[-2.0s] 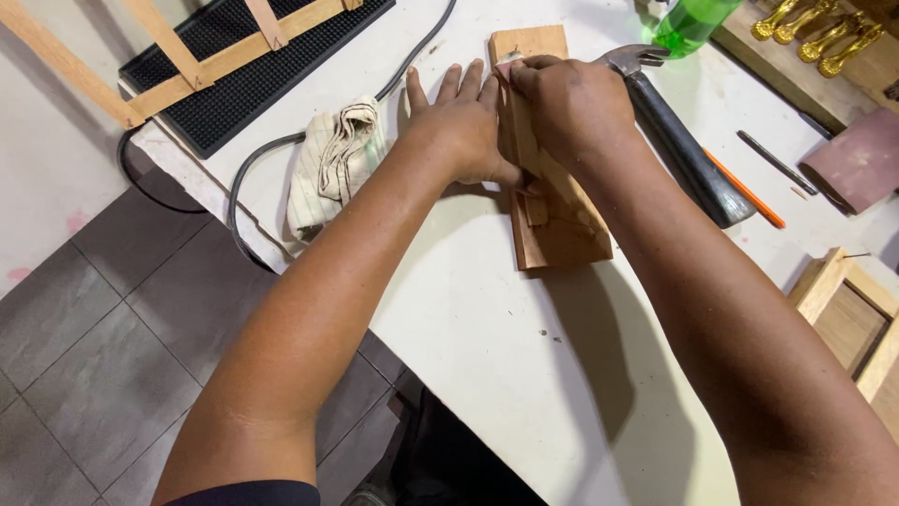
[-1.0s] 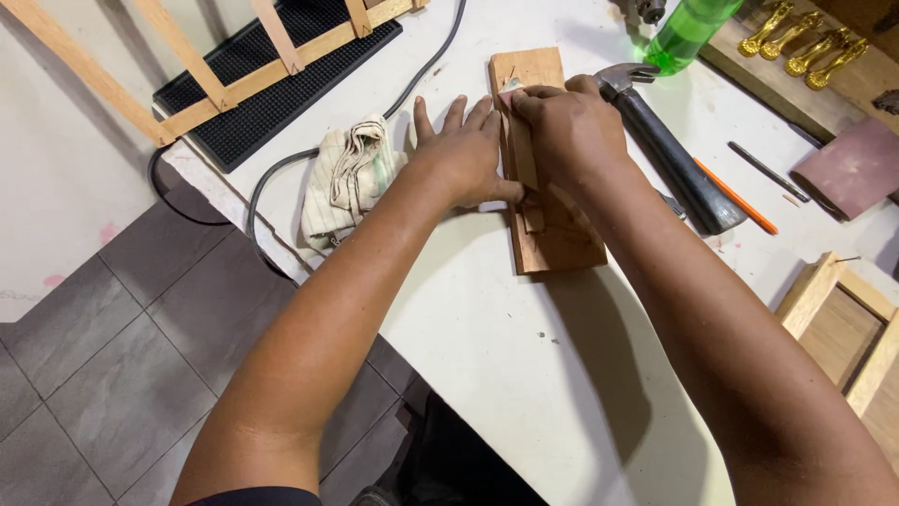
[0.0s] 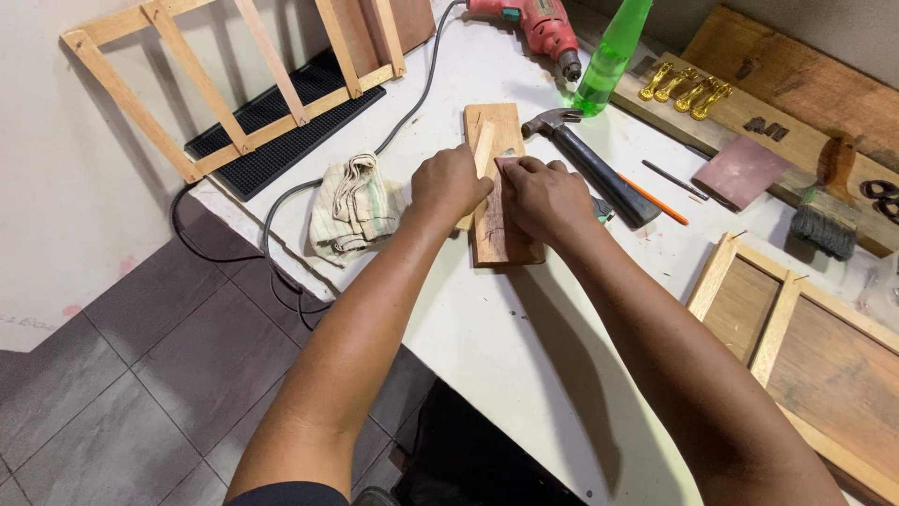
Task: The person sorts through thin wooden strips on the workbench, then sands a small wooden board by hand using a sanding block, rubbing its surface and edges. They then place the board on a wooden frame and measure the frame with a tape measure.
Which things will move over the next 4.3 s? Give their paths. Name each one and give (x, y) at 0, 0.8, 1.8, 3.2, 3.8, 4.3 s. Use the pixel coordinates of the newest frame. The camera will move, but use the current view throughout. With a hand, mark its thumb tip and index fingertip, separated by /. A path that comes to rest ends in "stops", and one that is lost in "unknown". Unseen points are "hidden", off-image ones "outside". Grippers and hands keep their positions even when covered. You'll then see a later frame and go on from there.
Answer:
thin wooden strip: (476, 171) (484, 172) (486, 168) (489, 179) (491, 191) (491, 191)
small folded pink sandpaper: (507, 160) (517, 164) (517, 164) (513, 169) (518, 141) (509, 150)
left hand: (491, 186)/(465, 170) (480, 173)/(463, 151) (477, 192)/(476, 172) (499, 188)/(491, 162) (507, 159)/(506, 155) (499, 175)/(486, 149)
right hand: (510, 186)/(505, 163) (489, 201)/(503, 190) (479, 210)/(489, 191) (509, 191)/(519, 159) (516, 148)/(526, 130) (511, 154)/(526, 155)

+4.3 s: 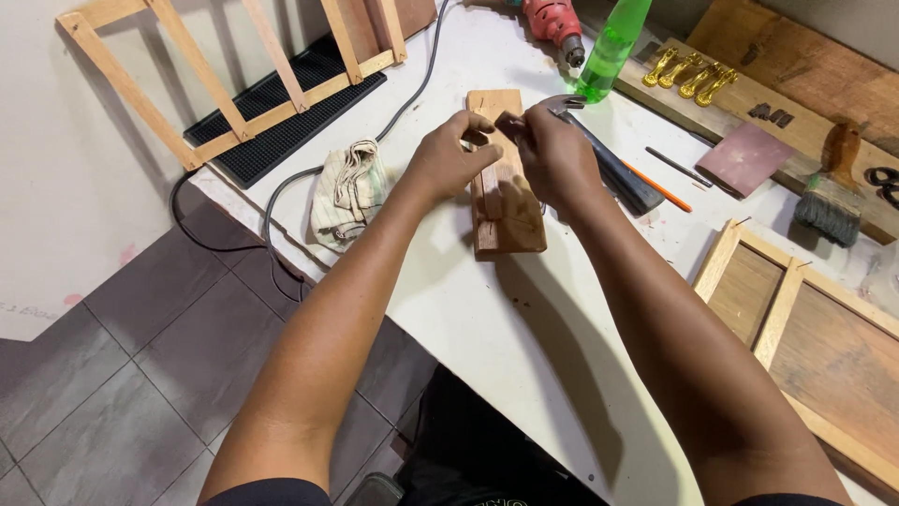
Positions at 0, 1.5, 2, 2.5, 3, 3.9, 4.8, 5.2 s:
thin wooden strip: (490, 171) (491, 151) (491, 152) (489, 155) (489, 148) stops
small folded pink sandpaper: (510, 126) (476, 104) (482, 148) (475, 105) (482, 147) (481, 157) (480, 154) (470, 108)
left hand: (501, 153)/(487, 127) (496, 177)/(456, 118) (491, 180)/(458, 125) (493, 180)/(458, 122) (491, 178)/(457, 123) (487, 173)/(457, 124) (487, 177)/(454, 123) (485, 174)/(458, 115)
right hand: (512, 131)/(528, 133) (500, 121)/(482, 105) (508, 166)/(486, 149) (500, 121)/(479, 107) (507, 169)/(489, 148) (510, 175)/(487, 160) (506, 179)/(488, 155) (494, 120)/(476, 110)

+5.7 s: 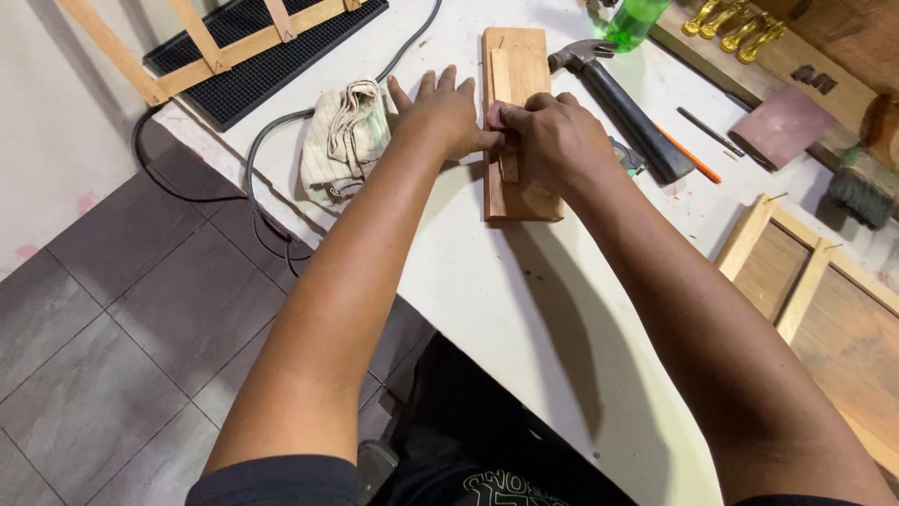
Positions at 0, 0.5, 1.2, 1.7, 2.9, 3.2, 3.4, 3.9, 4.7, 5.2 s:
thin wooden strip: (504, 115) (496, 137) (495, 141) (497, 139) (502, 162) (502, 162) (502, 162) (503, 138) (502, 133) (494, 137)
small folded pink sandpaper: (497, 114) (532, 137) (527, 141) (527, 144) (534, 136) (521, 127) (520, 121) (504, 148) (490, 75) (491, 143)
left hand: (503, 147)/(468, 78) (512, 163)/(475, 131) (492, 149)/(480, 126) (494, 157)/(486, 118) (526, 110)/(517, 100) (516, 123)/(516, 109) (510, 117)/(504, 118) (499, 185)/(499, 109) (512, 181)/(466, 92) (493, 178)/(459, 106)
right hand: (519, 148)/(504, 120) (542, 161)/(539, 128) (506, 169)/(503, 142) (501, 173)/(504, 148) (539, 114)/(538, 94) (518, 133)/(517, 138) (523, 128)/(521, 131) (514, 168)/(499, 136) (518, 98)/(498, 73) (504, 171)/(496, 148)

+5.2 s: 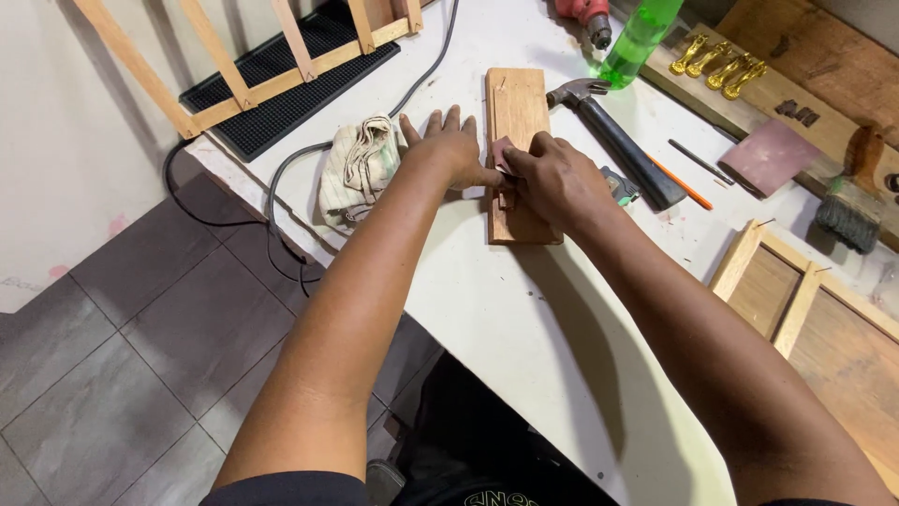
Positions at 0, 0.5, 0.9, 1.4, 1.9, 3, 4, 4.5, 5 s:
small folded pink sandpaper: (501, 152) (499, 93) (500, 153) (500, 81) (504, 148) (498, 119) (503, 95) (501, 133) (499, 85)
left hand: (503, 187)/(470, 116) (518, 191)/(473, 112) (504, 182)/(468, 112) (518, 183)/(473, 101) stops
right hand: (514, 179)/(506, 157) (524, 114)/(500, 84) (517, 174)/(504, 164) (525, 96)/(506, 79) (528, 174)/(518, 162) (519, 154)/(506, 128) (523, 114)/(512, 101) (520, 159)/(504, 130) (516, 106)/(509, 91)

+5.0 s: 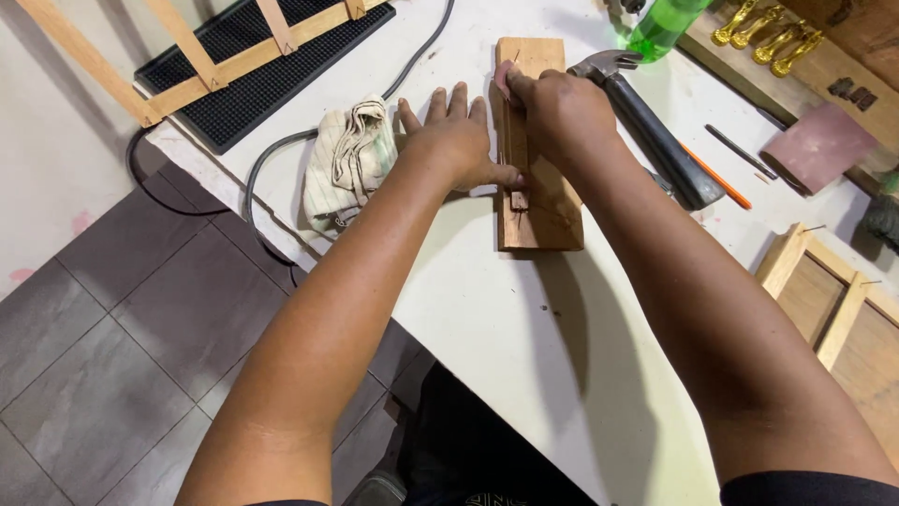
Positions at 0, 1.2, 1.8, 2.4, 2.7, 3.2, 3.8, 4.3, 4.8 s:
thin wooden strip: (515, 138) (523, 139) (517, 135) (513, 133) (517, 135) (512, 132) (499, 114) (526, 122) (521, 129)
small folded pink sandpaper: (506, 77) (515, 121) (504, 92) (510, 153) (508, 83) (545, 106) (567, 121) stops
left hand: (522, 185)/(476, 97) (525, 186)/(483, 101) (521, 183)/(479, 96) (515, 183)/(474, 101) (524, 188)/(478, 97) (538, 173)/(490, 124) (461, 127)/(474, 112) (515, 135)/(498, 115) (511, 143)/(506, 123)
right hand: (524, 101)/(517, 83) (538, 159)/(523, 115) (528, 110)/(509, 94) (530, 174)/(514, 157) (535, 101)/(514, 81) (562, 153)/(565, 100) (548, 139)/(542, 104) (528, 179)/(541, 159) (508, 174)/(530, 162)

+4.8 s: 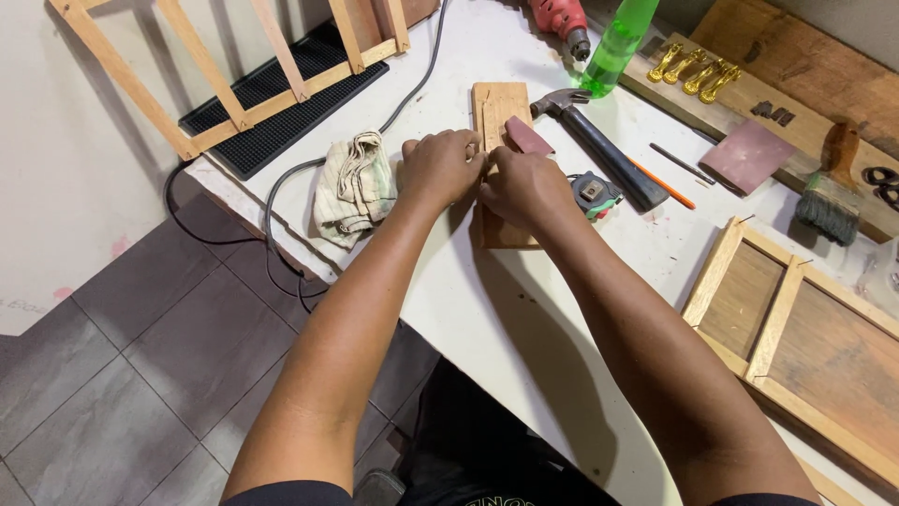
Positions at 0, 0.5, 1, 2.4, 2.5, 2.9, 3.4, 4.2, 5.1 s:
small folded pink sandpaper: (527, 136) (527, 136) (519, 130) (483, 141) (486, 155) (477, 114) (481, 142) (482, 134) (491, 156)
left hand: (482, 158)/(479, 143) (481, 158)/(476, 144) (497, 170)/(478, 135) (496, 175)/(458, 124) (496, 180)/(456, 127) (496, 179)/(454, 126) stops
right hand: (480, 183)/(500, 173) (490, 182)/(494, 155) (518, 151)/(532, 139) (493, 160)/(480, 140) (502, 176)/(483, 157) (502, 130)/(477, 112) (492, 160)/(481, 149) (496, 148)/(480, 140) (501, 175)/(487, 162)

